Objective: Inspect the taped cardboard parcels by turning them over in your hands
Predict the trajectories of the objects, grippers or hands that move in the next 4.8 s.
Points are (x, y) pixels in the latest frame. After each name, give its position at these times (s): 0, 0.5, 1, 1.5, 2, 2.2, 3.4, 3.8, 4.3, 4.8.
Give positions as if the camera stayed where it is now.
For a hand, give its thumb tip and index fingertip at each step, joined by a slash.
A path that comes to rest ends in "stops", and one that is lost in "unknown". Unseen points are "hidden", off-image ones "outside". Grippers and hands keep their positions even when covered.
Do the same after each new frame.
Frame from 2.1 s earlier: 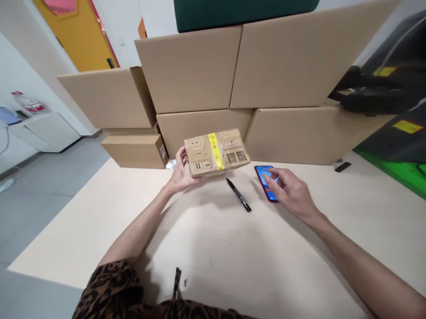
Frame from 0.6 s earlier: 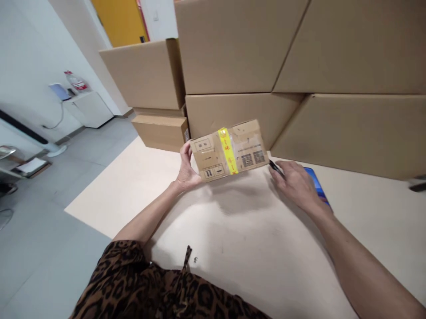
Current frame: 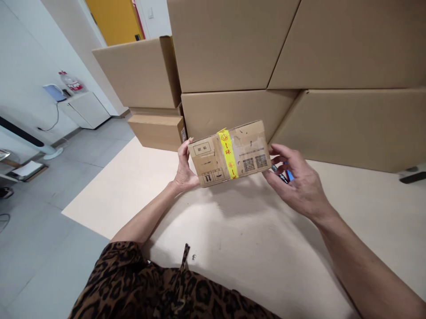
small cardboard parcel with yellow tape: (227, 151) (228, 152) (229, 156) (228, 178) (255, 155) (245, 169) (219, 163) (219, 163) (221, 165) (218, 168)
right hand: (263, 169)/(264, 146) (257, 177)/(265, 145) (255, 179)/(268, 146) (239, 197)/(264, 162) (270, 186)/(318, 123) (268, 170)/(281, 132) (289, 181)/(263, 136) (279, 184)/(263, 138) (277, 178)/(267, 137) (270, 185)/(253, 144)

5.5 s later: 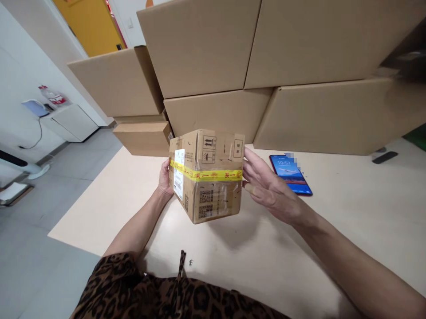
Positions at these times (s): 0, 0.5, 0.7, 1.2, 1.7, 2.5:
small cardboard parcel with yellow tape: (206, 175) (204, 177) (210, 157) (232, 149) (235, 150) (231, 157)
left hand: (170, 159)/(181, 158) (172, 158)/(182, 158) (175, 153)/(180, 151) (175, 151)/(185, 144) (183, 169)/(195, 147) (196, 185)/(195, 155)
right hand: (248, 188)/(231, 143) (240, 196)/(230, 142) (245, 170)/(251, 135) (264, 148)/(249, 143) (274, 148)/(258, 148) unknown

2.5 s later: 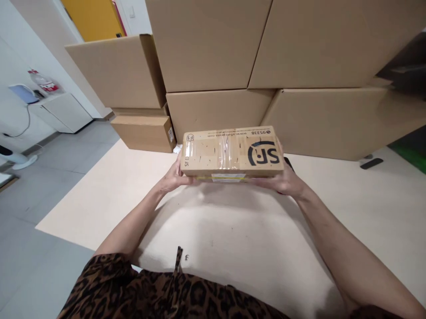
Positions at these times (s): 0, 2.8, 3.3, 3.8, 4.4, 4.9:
left hand: (195, 181)/(196, 151) (201, 176)/(195, 150) (201, 182)/(191, 146) (203, 184)/(199, 149) (187, 153)/(209, 161) (189, 158)/(213, 171)

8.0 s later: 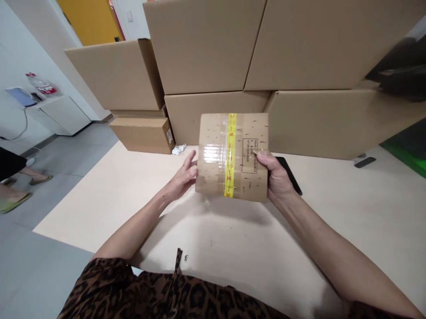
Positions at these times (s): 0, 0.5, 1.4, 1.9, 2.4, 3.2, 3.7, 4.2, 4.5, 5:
small cardboard parcel with yellow tape: (233, 157) (239, 161) (221, 156) (234, 143) (233, 146) (223, 153) (224, 162) (237, 156) (239, 162) (229, 164)
left hand: (196, 168)/(201, 148) (199, 175)/(207, 156) (186, 158)/(190, 146) (192, 165)/(197, 146) (187, 166)/(195, 150) (183, 166)/(176, 135) (201, 188)/(185, 128) (208, 201)/(191, 124) (212, 195)/(200, 132) (221, 192)/(224, 132)
right hand: (254, 153)/(251, 151) (271, 145)/(270, 142) (253, 156)/(246, 154) (263, 147)/(254, 146) (260, 156)/(256, 141) (258, 172)/(263, 130) (247, 197)/(240, 146) (246, 193)/(271, 125) (250, 189)/(275, 127) (245, 179)/(254, 139)

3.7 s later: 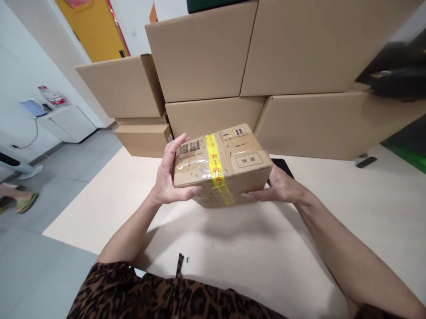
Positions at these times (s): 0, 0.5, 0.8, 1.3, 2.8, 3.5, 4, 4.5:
small cardboard parcel with yellow tape: (222, 165) (233, 159) (236, 164) (227, 167) (228, 156) (221, 161) (221, 159) (242, 147)
left hand: (200, 190)/(184, 134) (207, 203)/(189, 130) (211, 197)/(197, 137) (220, 194)/(219, 137) (199, 182)/(189, 125) (204, 194)/(201, 130) (206, 185)/(201, 131) unknown
right hand: (245, 198)/(237, 150) (244, 194)/(264, 129) (248, 191)/(268, 131) (244, 181)/(248, 143) (246, 182)/(264, 133) (242, 184)/(244, 144) (237, 185)/(250, 142) (243, 170)/(249, 166)

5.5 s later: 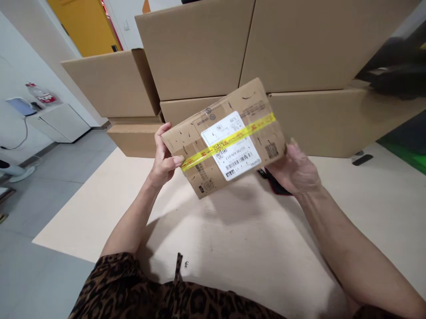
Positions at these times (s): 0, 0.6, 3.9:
small cardboard parcel with yellow tape: (225, 139) (232, 154) (243, 148)
left hand: (182, 164)/(173, 126) (197, 167)/(181, 123) (206, 153)/(201, 138)
right hand: (285, 143)/(263, 138) (257, 181)/(259, 134) (262, 175)/(291, 119)

